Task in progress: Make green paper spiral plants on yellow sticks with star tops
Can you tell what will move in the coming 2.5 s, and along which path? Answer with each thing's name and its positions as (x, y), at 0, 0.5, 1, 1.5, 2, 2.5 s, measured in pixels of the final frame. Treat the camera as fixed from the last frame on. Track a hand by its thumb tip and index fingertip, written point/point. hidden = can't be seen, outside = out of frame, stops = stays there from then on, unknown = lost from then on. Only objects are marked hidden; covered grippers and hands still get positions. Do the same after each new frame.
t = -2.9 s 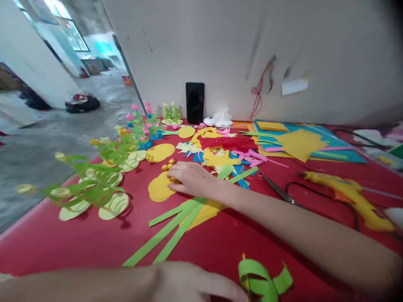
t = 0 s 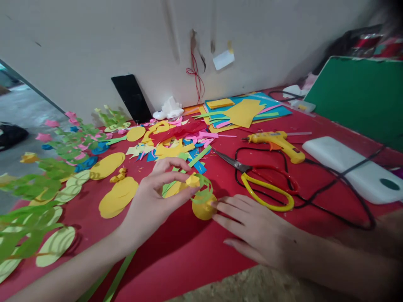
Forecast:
yellow hot glue gun: (278, 142) (278, 142) (273, 140) (283, 124) (268, 146) (249, 175)
right hand: (225, 240)/(212, 220) (257, 165)/(251, 151) (278, 147)/(282, 140) (287, 139)/(291, 129) unknown

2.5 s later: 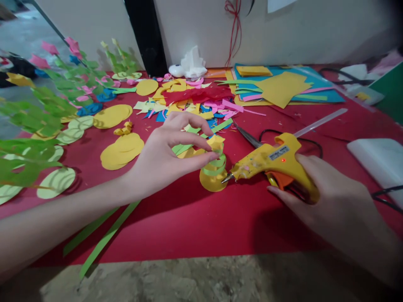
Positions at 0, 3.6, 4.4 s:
yellow paper disc base: (213, 178) (218, 177) (223, 177)
yellow hot glue gun: (277, 161) (317, 133) (334, 140)
left hand: (215, 155)/(213, 158) (210, 149)/(206, 154) (211, 156)/(204, 170)
right hand: (275, 186)/(289, 158) (310, 141)/(342, 132) (243, 201)/(230, 189)

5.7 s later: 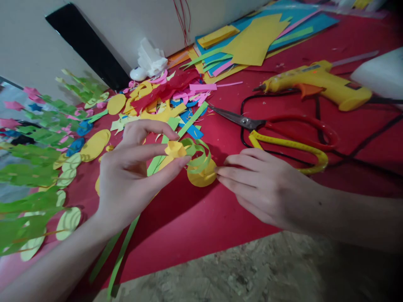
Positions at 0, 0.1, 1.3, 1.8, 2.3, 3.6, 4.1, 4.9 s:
yellow paper disc base: (202, 173) (202, 173) (196, 178) (200, 177) (202, 179) (206, 180) (206, 180) (199, 178)
left hand: (184, 157)/(179, 177) (184, 157)/(179, 177) (179, 160)/(176, 138) (175, 171)/(171, 158) (194, 180)/(190, 175) (202, 176)/(205, 174) (203, 176)/(205, 176) (198, 174)/(189, 164)
right hand: (233, 190)/(222, 186) (233, 190)/(222, 185) (193, 165)/(203, 165) (193, 166)/(207, 166) (193, 167)/(207, 167) (194, 166)/(210, 169) (194, 166)/(211, 170) (195, 167)/(208, 166)

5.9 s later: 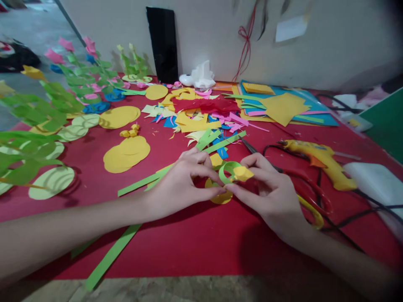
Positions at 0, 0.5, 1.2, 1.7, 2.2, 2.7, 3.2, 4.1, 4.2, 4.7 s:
green paper spiral on yellow stick with star top: (231, 174) (225, 177) stops
yellow paper disc base: (219, 192) (226, 191) (231, 194) (230, 193) stops
left hand: (223, 189)/(221, 192) (221, 188)/(212, 191) (215, 186)/(225, 182) (217, 185)/(227, 181) (218, 185)/(222, 186) (218, 186)/(222, 187) (216, 187)/(221, 185) (216, 187)/(221, 186) (216, 188)/(221, 186) (219, 188)/(225, 185)
right hand: (227, 184)/(232, 186) (253, 189)/(247, 164) (247, 194)/(239, 165) (243, 193)/(238, 166) (244, 198)/(238, 166) (243, 204)/(234, 170) (231, 205)/(230, 168) (238, 201)/(230, 168) (240, 201)/(231, 168) (244, 199)/(236, 166)

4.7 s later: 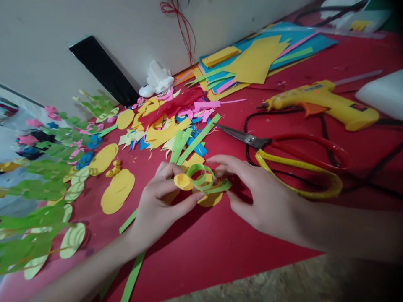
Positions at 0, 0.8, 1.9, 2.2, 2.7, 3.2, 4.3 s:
yellow paper disc base: (209, 195) (210, 193) (210, 195) (211, 195) (210, 195) (210, 194) (194, 203)
right hand: (232, 194)/(208, 163) (237, 186)/(213, 154) (229, 188)/(211, 181) (225, 189)/(214, 192) (223, 190)/(211, 193) (230, 184)/(211, 163) (205, 182)/(201, 187)

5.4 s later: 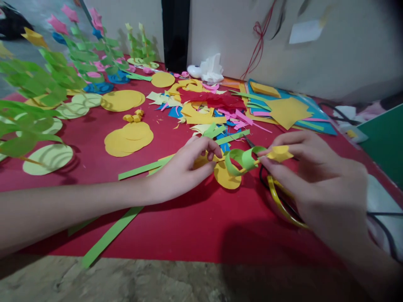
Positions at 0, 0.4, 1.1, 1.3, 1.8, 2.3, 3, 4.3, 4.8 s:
green paper spiral on yellow stick with star top: (247, 159) (242, 163) (242, 164) (243, 164) (250, 163) (251, 168) (248, 171) (249, 169) (255, 165)
yellow paper disc base: (227, 174) (228, 175) (229, 174) (230, 174) (225, 185) (223, 194) (224, 196) (223, 196) (226, 190)
left hand: (212, 162)/(219, 159) (209, 165)/(221, 163) (210, 173)/(219, 178) (209, 172)/(219, 176) (225, 187)/(221, 171) (229, 201)/(222, 184) (228, 205)/(222, 187) (229, 201)/(221, 186) (231, 193)/(221, 177)
right hand: (263, 162)/(265, 161) (256, 164)/(259, 166) (256, 167)/(260, 170) (256, 167)/(262, 170) (268, 152)/(264, 148) (268, 157)/(264, 149) (265, 159)/(264, 155) (263, 158)/(260, 153) (273, 153)/(279, 164)

